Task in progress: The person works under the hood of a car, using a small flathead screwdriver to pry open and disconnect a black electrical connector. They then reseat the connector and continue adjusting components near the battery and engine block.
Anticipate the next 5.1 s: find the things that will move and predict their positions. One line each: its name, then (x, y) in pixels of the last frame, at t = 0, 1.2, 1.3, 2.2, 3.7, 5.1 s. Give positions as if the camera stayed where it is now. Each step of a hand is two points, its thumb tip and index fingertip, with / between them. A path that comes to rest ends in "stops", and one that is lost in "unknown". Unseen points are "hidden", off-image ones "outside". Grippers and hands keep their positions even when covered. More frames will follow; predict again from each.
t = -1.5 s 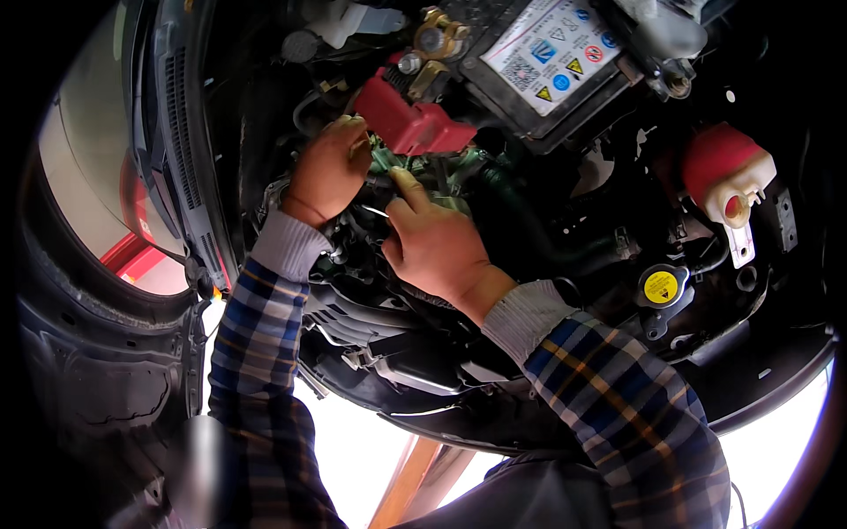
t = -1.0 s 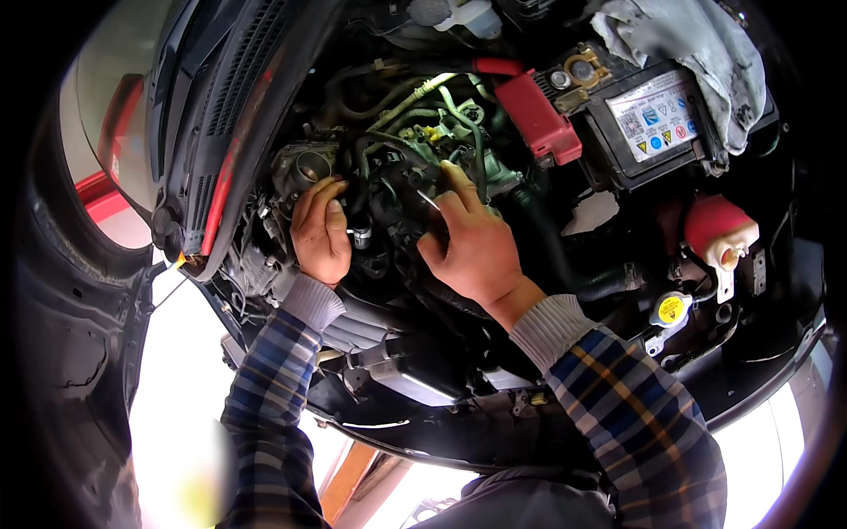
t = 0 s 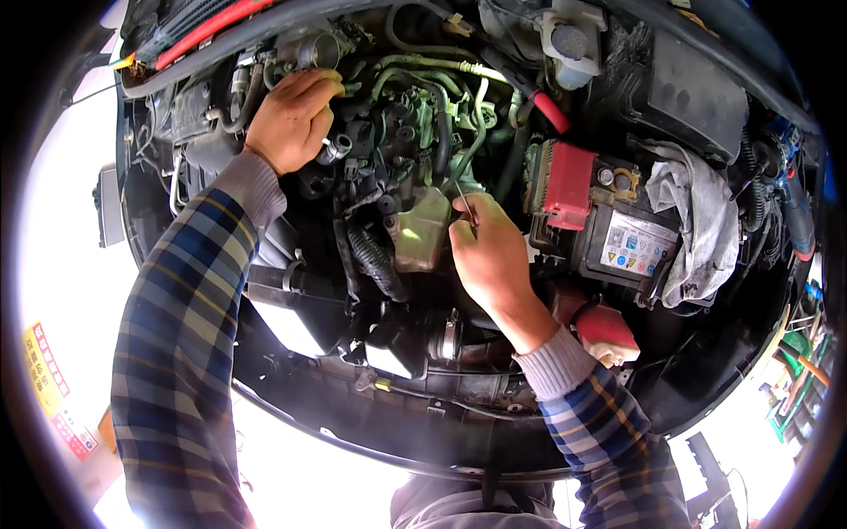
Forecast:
small flathead screwdriver: (468, 212) (591, 167) (595, 173) hidden (609, 173) (610, 177)
left hand: (326, 106)/(338, 89) (416, 147)/(417, 119) (430, 128)/(436, 100) (457, 126)/(439, 109) (459, 146)/(469, 133) (452, 139)/(461, 108)
right hand: (461, 220)/(459, 212) (598, 190)/(603, 173) (595, 193)/(602, 174) (612, 199)/(623, 180) (608, 197)/(615, 178) (608, 202)/(615, 181)

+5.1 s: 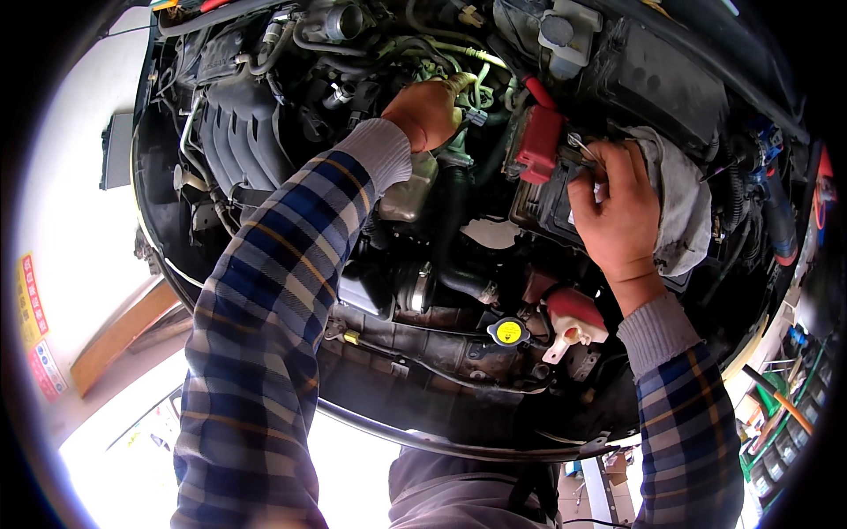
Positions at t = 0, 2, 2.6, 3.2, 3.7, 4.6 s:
small flathead screwdriver: (586, 151) (529, 325) (536, 338) (532, 352) (517, 367) (517, 303)
left hand: (453, 113)/(465, 88) (508, 329)/(501, 302) (517, 334)/(506, 309) (517, 348)/(508, 315) (510, 362)/(494, 330) (503, 324)/(491, 313)
right hand: (584, 174)/(591, 154) (454, 98)/(462, 98) (457, 101)/(455, 98) (453, 110)/(455, 107) (464, 106)/(497, 89) (463, 104)/(477, 99)

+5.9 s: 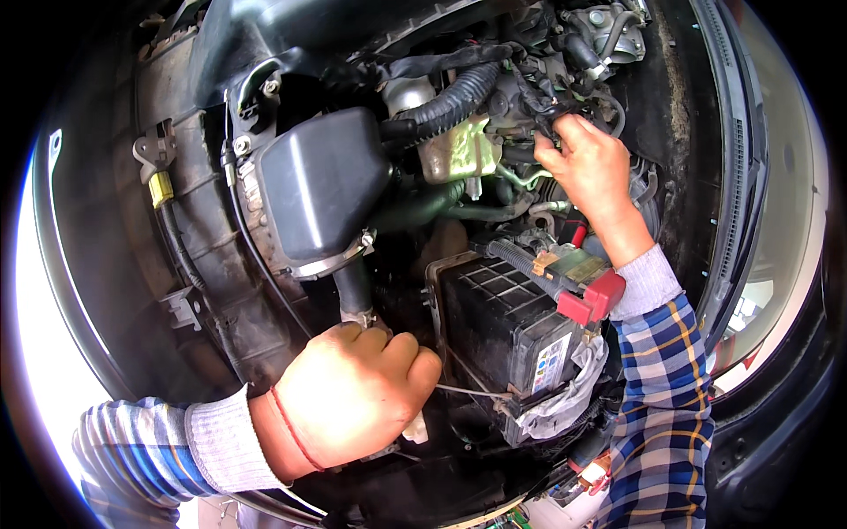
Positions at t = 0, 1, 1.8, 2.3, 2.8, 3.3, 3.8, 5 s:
small flathead screwdriver: (450, 389) (481, 447) (488, 387) hidden hidden hidden (452, 397) (439, 408)
left hand: (403, 388)/(410, 365) (416, 415)/(432, 402) (430, 388)/(429, 376) (460, 437)/(461, 418) (468, 448)/(467, 434) (415, 443)/(410, 434) (384, 394)/(393, 367) (371, 392)/(407, 364)
right hand: (540, 139)/(559, 135) (511, 159)/(530, 179) (535, 163)/(538, 173) (543, 154)/(537, 156) (536, 155)/(534, 157) (527, 151)/(526, 152) (514, 153)/(515, 160) (511, 150)/(510, 146)

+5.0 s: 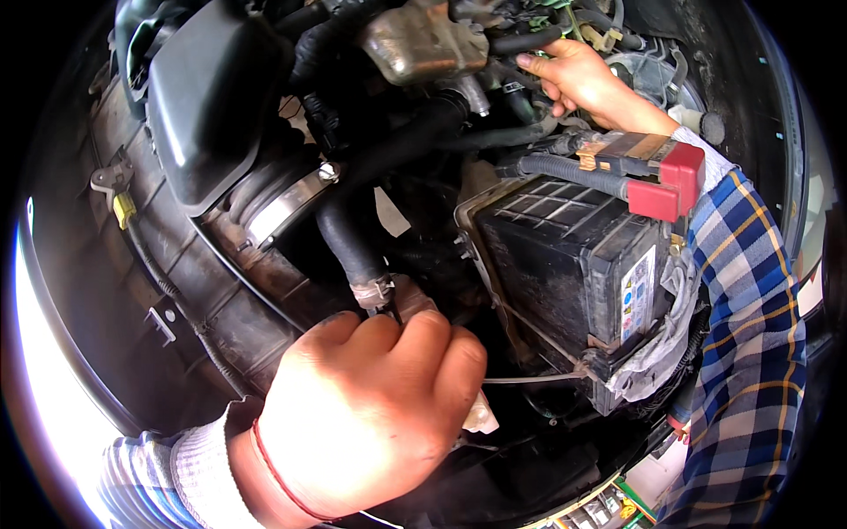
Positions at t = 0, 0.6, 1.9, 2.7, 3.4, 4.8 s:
small flathead screwdriver: (500, 381) (509, 382) (529, 359) (531, 342) (514, 258) (533, 262)
dark gray electrical connector on black cable: hidden hidden hidden hidden (655, 106) (599, 126)
left hand: (418, 378)/(450, 338) (431, 384)/(476, 339) (468, 367)/(467, 353) (478, 356)/(477, 337) (524, 303)/(499, 268) (537, 312)/(531, 234)
right hand: (510, 58)/(508, 55) (519, 62)/(517, 63) (558, 46)/(553, 51) (561, 38)/(577, 40) outside/(609, 25) (597, 8)/(563, 35)

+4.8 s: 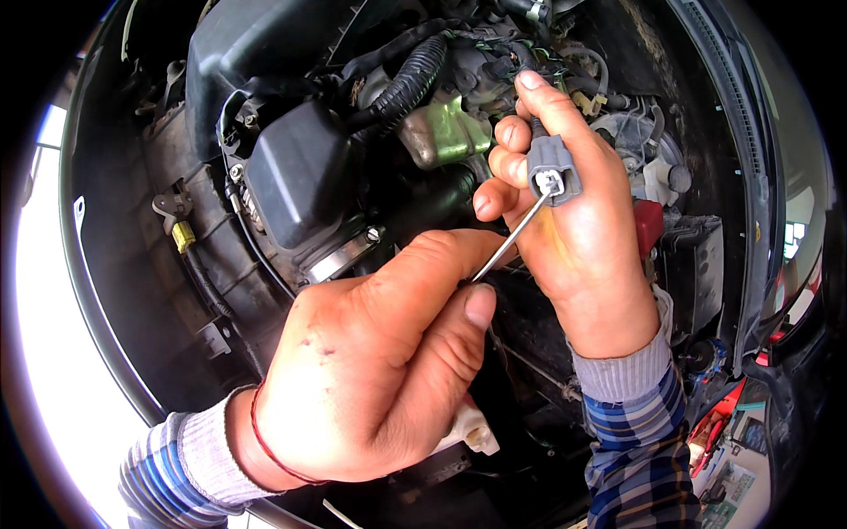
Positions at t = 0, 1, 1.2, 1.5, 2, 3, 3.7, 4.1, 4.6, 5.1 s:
small flathead screwdriver: (487, 266) (487, 283) (489, 283) (491, 286) (480, 277) (318, 250) (322, 153) (381, 154) (453, 161) (515, 172)
dark gray electrical connector on black cable: (552, 171) (559, 171) (565, 167) (563, 167) (568, 162) (403, 200) (389, 158) (446, 140) (519, 123) (572, 176)
left hand: (485, 295)/(491, 252) (474, 314)/(479, 273) (475, 314)/(480, 273) (481, 319)/(484, 276) (478, 313)/(479, 274) (367, 265)/(326, 249) (372, 170)/(335, 144) unknown
right hand: (541, 76)/(521, 102) (541, 75)/(521, 100) (541, 74)/(520, 98) (541, 74)/(522, 98) (540, 73)/(525, 96) (417, 135)/(445, 162) (446, 98)/(404, 131) (441, 65)/(406, 109) (535, 72)/(488, 75) (541, 109)/(503, 97)

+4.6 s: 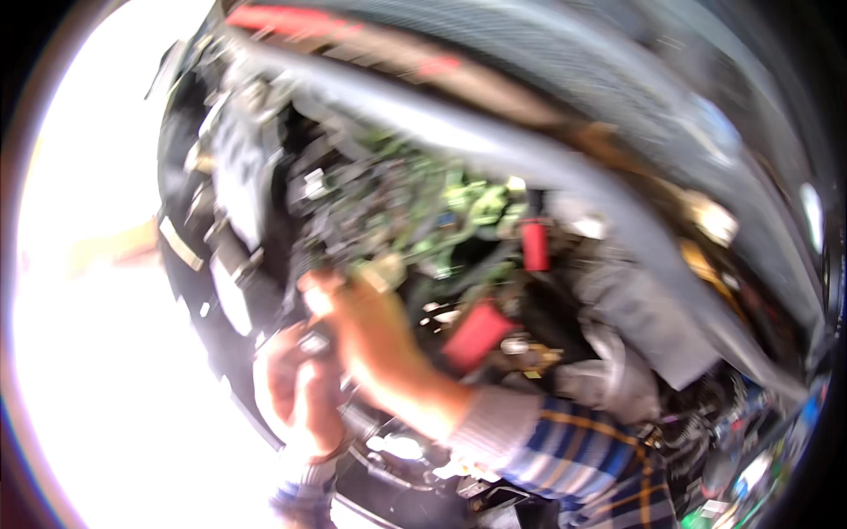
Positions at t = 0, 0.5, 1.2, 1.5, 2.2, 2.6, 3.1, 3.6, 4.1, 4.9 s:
small flathead screwdriver: (310, 368) (330, 364) (328, 358) (325, 355) (329, 355) (330, 356) (334, 357) (333, 357) (335, 357) (322, 345)
dark gray electrical connector on black cable: (315, 343) (358, 349) (359, 348) (356, 345) (356, 350) (357, 352) (358, 350) (358, 354) (359, 352) (330, 356)
left hand: (310, 364)/(299, 330) (348, 378)/(345, 336) (339, 371)/(343, 338) (333, 363)/(343, 329) (344, 377)/(343, 338) (347, 378)/(344, 339) (348, 376)/(349, 338) (350, 382)/(347, 341) (351, 378)/(350, 339) (327, 365)/(332, 332)
right hand: (321, 283)/(314, 295) (341, 299)/(333, 295) (354, 298)/(349, 295) (352, 297)/(348, 294) (350, 298)/(346, 295) (350, 299)/(346, 295) (350, 298)/(345, 297) (351, 298)/(345, 296) (352, 290)/(348, 293) (321, 311)/(328, 316)

